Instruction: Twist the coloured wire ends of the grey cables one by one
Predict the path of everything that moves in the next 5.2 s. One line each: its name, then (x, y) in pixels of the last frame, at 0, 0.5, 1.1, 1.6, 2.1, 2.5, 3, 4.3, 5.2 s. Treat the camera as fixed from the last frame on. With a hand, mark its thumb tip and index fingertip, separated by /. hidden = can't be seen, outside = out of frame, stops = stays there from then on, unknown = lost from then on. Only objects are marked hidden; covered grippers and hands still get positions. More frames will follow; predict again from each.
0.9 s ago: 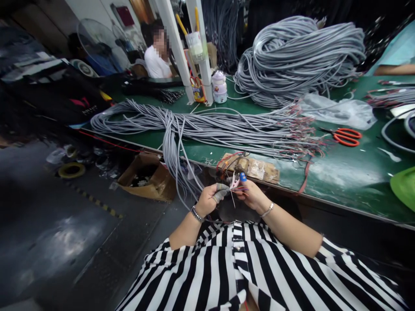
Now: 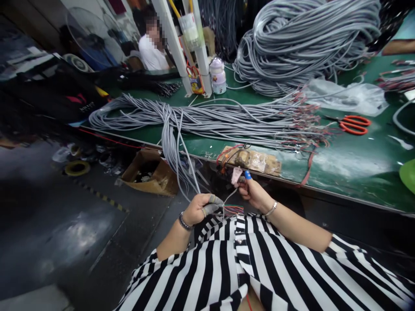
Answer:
grey cable with coloured wire ends: (195, 177) (190, 182) (204, 199) (204, 199) (204, 199) (204, 199) hidden hidden hidden
grey cable with coloured wire ends: hidden hidden hidden hidden (208, 132) (207, 103) (204, 167) (187, 192) (187, 188)
left hand: (219, 205)/(222, 205) (213, 205)/(218, 201) (213, 141)/(216, 132) (213, 133)/(214, 125) (208, 137)/(206, 136) (220, 103)/(209, 110) (267, 234)/(267, 226) (218, 209)/(222, 212) (228, 190)/(228, 187)
right hand: (244, 170)/(237, 183) (244, 171)/(242, 184) (282, 150)/(273, 156) (277, 152)/(277, 162) (276, 153)/(275, 162) (276, 154)/(271, 157) (277, 154)/(272, 153) (222, 205)/(226, 207) (241, 170)/(239, 182)

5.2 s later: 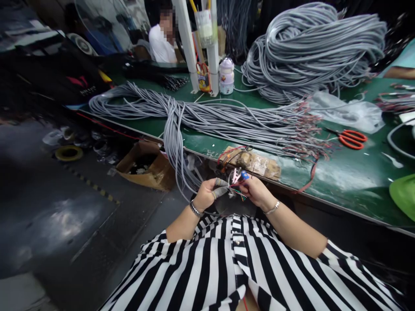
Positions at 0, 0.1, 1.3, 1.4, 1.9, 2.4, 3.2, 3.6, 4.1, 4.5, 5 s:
grey cable with coloured wire ends: (187, 184) (187, 183) (187, 184) (187, 182) (190, 183) (190, 184) (189, 185) (188, 194) (181, 196) (189, 183) (193, 176)
left hand: (228, 189)/(228, 187) (229, 188)/(228, 186) (223, 194)/(223, 191) (226, 190)/(225, 187) (232, 188)/(231, 187) (228, 199)/(227, 198) (222, 202)/(221, 193) (222, 203)/(229, 199) (221, 200)/(219, 194) (215, 193)/(218, 193) (208, 202)/(212, 203)
right hand: (243, 171)/(240, 183) (242, 171)/(240, 181) (248, 173)/(241, 186) (244, 171)/(238, 185) (241, 168)/(240, 180) (248, 169)/(238, 181) (238, 200)/(244, 203) (235, 208)/(232, 200) (239, 198)/(240, 201) (230, 201)/(229, 200) (216, 204)/(215, 179)

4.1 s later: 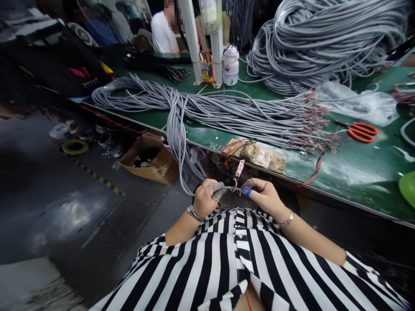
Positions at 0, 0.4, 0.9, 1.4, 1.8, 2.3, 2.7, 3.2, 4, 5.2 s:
grey cable with coloured wire ends: (185, 187) (192, 174) (196, 167) (198, 169) (193, 164) (196, 166) (197, 172) (192, 176) stops
left hand: (224, 192)/(222, 185) (219, 185)/(221, 185) (211, 193)/(215, 194) (214, 196)/(217, 198) (204, 182)/(205, 189) (209, 190)/(212, 193) (223, 201)/(221, 203) (222, 193)/(221, 194) (224, 196)/(223, 196) (222, 198)/(221, 199)
right hand: (243, 190)/(243, 192) (234, 192)/(232, 191) (220, 194)/(219, 170) (219, 187)/(220, 183) (219, 195)/(223, 191) (213, 184)/(220, 176) (216, 185)/(218, 182) (247, 182)/(249, 183) (248, 179)/(250, 175) (240, 183)/(239, 184)

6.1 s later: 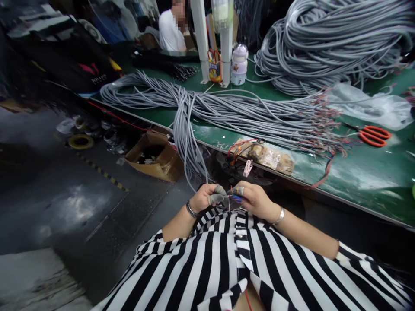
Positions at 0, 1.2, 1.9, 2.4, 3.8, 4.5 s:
grey cable with coloured wire ends: (205, 171) (208, 162) (208, 163) (205, 171) (204, 163) (195, 179)
left hand: (224, 197)/(224, 201) (240, 179)/(240, 179) (241, 187)/(239, 187) (233, 200)/(233, 199) (242, 178)/(240, 178) (223, 197)/(225, 196)
right hand: (237, 198)/(229, 197) (253, 162)/(245, 171) (257, 161)/(246, 170) (258, 169)/(252, 187) (252, 161)/(249, 170) (256, 172)/(251, 179)

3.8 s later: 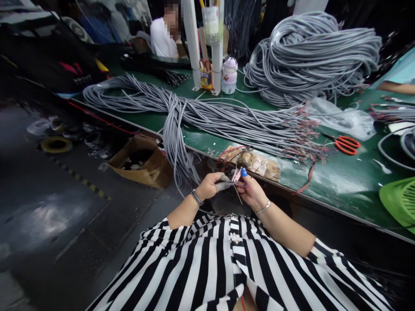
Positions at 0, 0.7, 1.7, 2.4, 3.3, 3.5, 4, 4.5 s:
grey cable with coloured wire ends: (194, 171) (185, 187) (203, 198) hidden hidden hidden hidden hidden
grey cable with coloured wire ends: hidden hidden (220, 118) (205, 150) (193, 175) (187, 179) (187, 179) (192, 175)
left hand: (232, 186)/(230, 185) (214, 205)/(215, 204) (221, 119)/(218, 118) (253, 200)/(253, 193) (220, 199)/(224, 202) (217, 204)/(215, 209) (220, 193)/(216, 193) (216, 192)/(215, 193)
right hand: (241, 168)/(238, 177) (245, 179)/(241, 186) (282, 158)/(275, 160) (299, 156)/(284, 159) (256, 193)/(250, 193) (229, 203)/(227, 197) (221, 188)/(219, 187) (223, 201)/(221, 197)

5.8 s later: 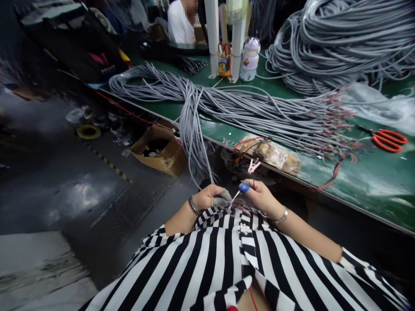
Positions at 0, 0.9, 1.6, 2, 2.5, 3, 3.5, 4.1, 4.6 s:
grey cable with coloured wire ends: (209, 169) (206, 161) (206, 162) (205, 165) (204, 163) (205, 162) (206, 162) (198, 173) (196, 170)
left hand: (228, 204)/(229, 205) (245, 175)/(243, 173) (244, 184)/(241, 184) (235, 195)/(235, 194) (243, 179)/(242, 178) (246, 178)/(244, 177) (245, 185)/(242, 183) (234, 190)/(234, 191) (231, 184)/(231, 181)
right hand: (239, 186)/(244, 194) (262, 158)/(253, 172) (267, 158)/(253, 169) (264, 163)/(255, 173) (258, 161)/(255, 171) (260, 158)/(250, 168) (265, 156)/(253, 170) (251, 184)/(252, 189) (248, 189)/(251, 194)

